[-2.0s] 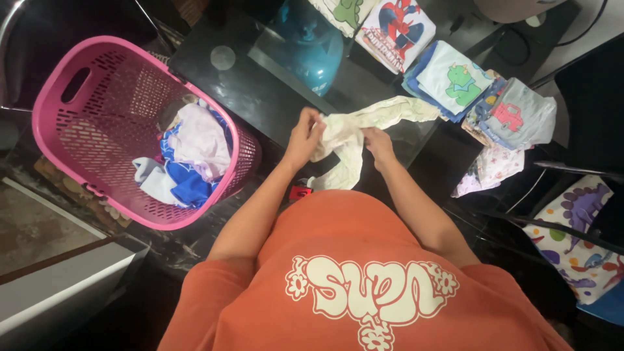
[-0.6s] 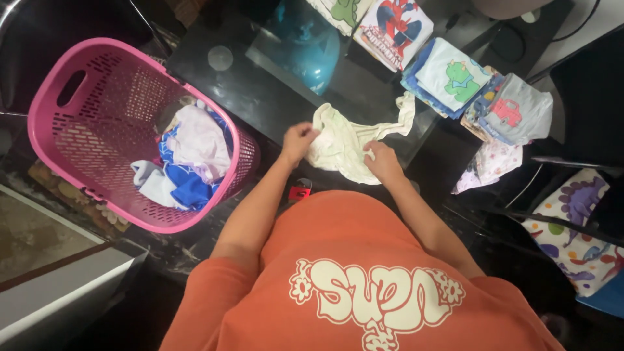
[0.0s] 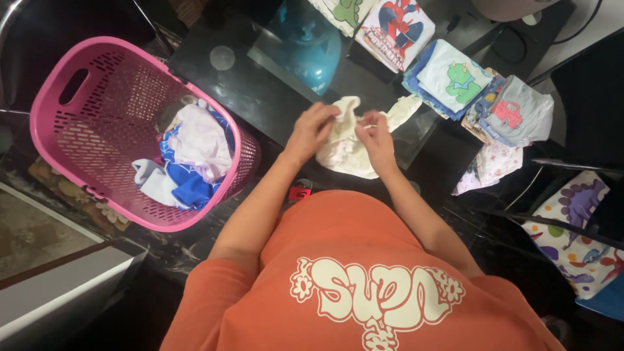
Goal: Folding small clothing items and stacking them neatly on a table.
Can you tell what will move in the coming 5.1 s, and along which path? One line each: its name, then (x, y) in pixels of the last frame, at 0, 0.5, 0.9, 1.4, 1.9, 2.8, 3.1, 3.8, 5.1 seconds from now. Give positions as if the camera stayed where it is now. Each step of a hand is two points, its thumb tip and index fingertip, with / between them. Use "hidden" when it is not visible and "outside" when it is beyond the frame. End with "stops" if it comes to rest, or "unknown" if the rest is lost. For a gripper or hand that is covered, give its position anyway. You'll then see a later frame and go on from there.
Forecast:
pale green baby pants: (348, 141) (332, 130) (335, 135) (332, 96) (377, 136) (351, 131) (359, 110) (354, 110) (366, 113)
left hand: (328, 119)/(334, 109) (284, 107)/(278, 107) (300, 120)/(295, 113) (296, 93)/(283, 60) (327, 131)/(332, 110) (299, 109)/(300, 92) (311, 131)/(310, 91) (296, 118)/(300, 109) (312, 123)/(310, 111)
right hand: (354, 130)/(363, 121) (349, 136)/(347, 130) (346, 124)/(351, 137) (367, 110)/(375, 95) (428, 114)/(429, 114) (388, 140)/(390, 133) (394, 126)/(406, 107) (411, 136)/(416, 124) (409, 142)/(426, 136)

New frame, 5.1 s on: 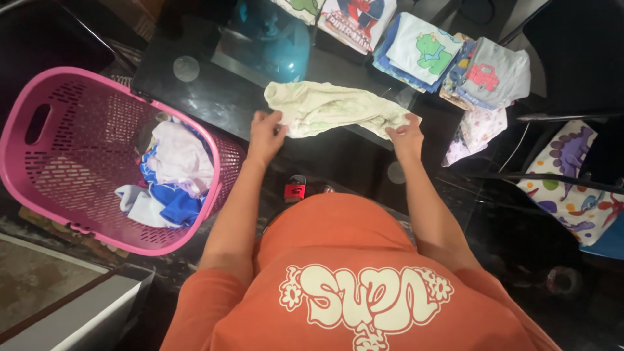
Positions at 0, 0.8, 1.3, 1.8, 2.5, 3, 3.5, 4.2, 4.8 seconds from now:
pale green baby pants: (339, 107) (336, 109) (339, 109) (349, 109) (351, 132) (347, 130) (324, 133) (318, 132) (319, 137)
left hand: (285, 128)/(281, 116) (290, 132)/(285, 129) (279, 111)/(278, 108) (277, 104)/(277, 106) (288, 120)/(287, 123) (286, 121)/(289, 131) (251, 124)/(240, 114) (292, 144)/(268, 104) (285, 130)/(282, 108)
right hand: (388, 128)/(404, 119) (405, 111)/(410, 106) (404, 124)/(417, 113) (435, 140)/(433, 131) (400, 144)/(399, 143) (320, 169)/(315, 145) (393, 126)/(401, 117) (409, 107)/(419, 105) (379, 132)/(382, 117)

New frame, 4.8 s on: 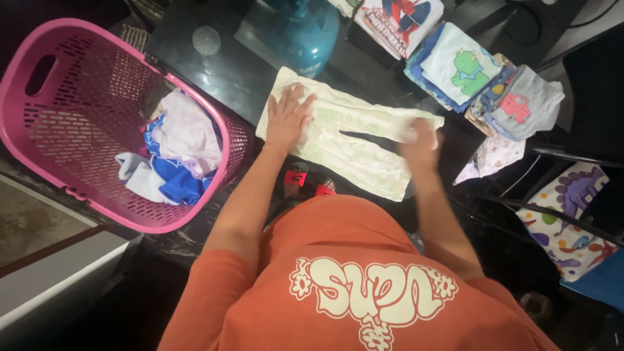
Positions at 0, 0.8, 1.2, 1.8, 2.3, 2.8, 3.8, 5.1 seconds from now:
pale green baby pants: (343, 132) (341, 139) (347, 144) (346, 143) (351, 140) (355, 139) (368, 145) (344, 144)
left hand: (309, 119)/(312, 95) (282, 89)/(287, 80) (283, 122)/(292, 116) (316, 146)/(325, 139) (319, 152)/(329, 123) (323, 145)/(327, 119) (305, 136)/(289, 123) (324, 152)/(335, 136)
right hand: (404, 138)/(411, 123) (414, 130)/(416, 116) (411, 180)/(408, 170) (371, 162)/(366, 156) (375, 174)/(379, 159) (390, 162)/(400, 141) (431, 145)/(449, 134) (364, 151)/(367, 137)

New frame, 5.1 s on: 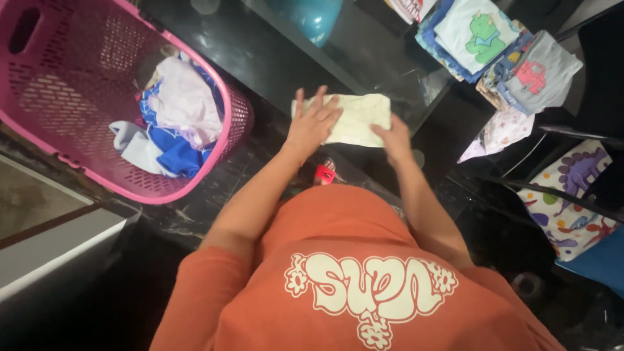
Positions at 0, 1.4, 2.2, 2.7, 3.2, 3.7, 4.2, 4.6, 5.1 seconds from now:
pale green baby pants: (351, 119) (334, 123) (338, 130) (341, 131) (346, 125) (526, 136) (611, 74) (610, 52) (601, 39)
left hand: (329, 127)/(342, 110) (316, 111)/(307, 106) (337, 155)/(327, 103) (342, 125)/(323, 104) (338, 105)/(338, 105) (510, 115)/(506, 111) (618, 71)/outside (559, 87)/(601, 36) (556, 74)/(566, 23)
right hand: (371, 127)/(375, 112) (353, 152)/(348, 145) (349, 134)/(363, 102) (338, 173)/(319, 159) (347, 149)/(347, 126) (535, 132)/(533, 122) (592, 77)/(599, 79) (599, 63)/(601, 60) (571, 59)/(611, 40)

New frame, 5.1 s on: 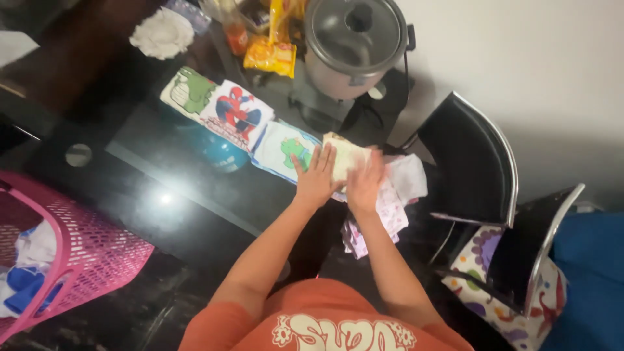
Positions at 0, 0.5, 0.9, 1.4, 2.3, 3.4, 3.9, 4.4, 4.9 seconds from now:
pale green baby pants: (347, 159) (334, 153) (328, 182) (328, 182) hidden hidden hidden hidden hidden
cream garment with orange print: hidden hidden hidden (98, 257) (98, 257) (92, 277) (74, 298) (99, 309) outside
left hand: (343, 182)/(330, 148) (319, 194)/(300, 155) (235, 222)/(200, 192) outside outside outside outside outside outside
right hand: (352, 169)/(371, 153) (331, 186)/(320, 171) (238, 202)/(224, 190) (104, 272)/(80, 270) (109, 338)/(121, 311) (64, 312)/(70, 303) outside outside outside

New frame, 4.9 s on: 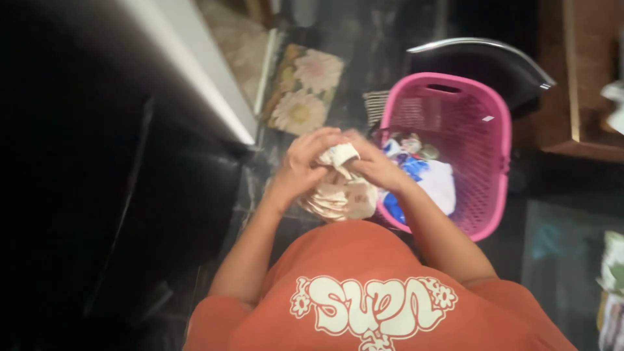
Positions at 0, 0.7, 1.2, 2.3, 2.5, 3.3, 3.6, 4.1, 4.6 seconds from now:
cream garment with orange print: (338, 183) (315, 153) (313, 169) (319, 164) (303, 174) (303, 179) (304, 158) (344, 165) (335, 192)
left hand: (327, 170)/(342, 138) (280, 171)/(294, 146) (272, 175)/(279, 174) (305, 164)/(309, 159) (294, 150)/(306, 151) (290, 152)/(302, 151) (278, 147)/(278, 141) (269, 135)/(257, 110) (282, 153)/(286, 151)
right hand: (349, 165)/(337, 140) (332, 139)/(326, 127) (341, 146)/(337, 133) (337, 135)/(337, 125) (328, 186)/(326, 189) (320, 181)/(295, 187) (351, 165)/(343, 167) (382, 165)/(390, 160) (375, 179)/(374, 170)

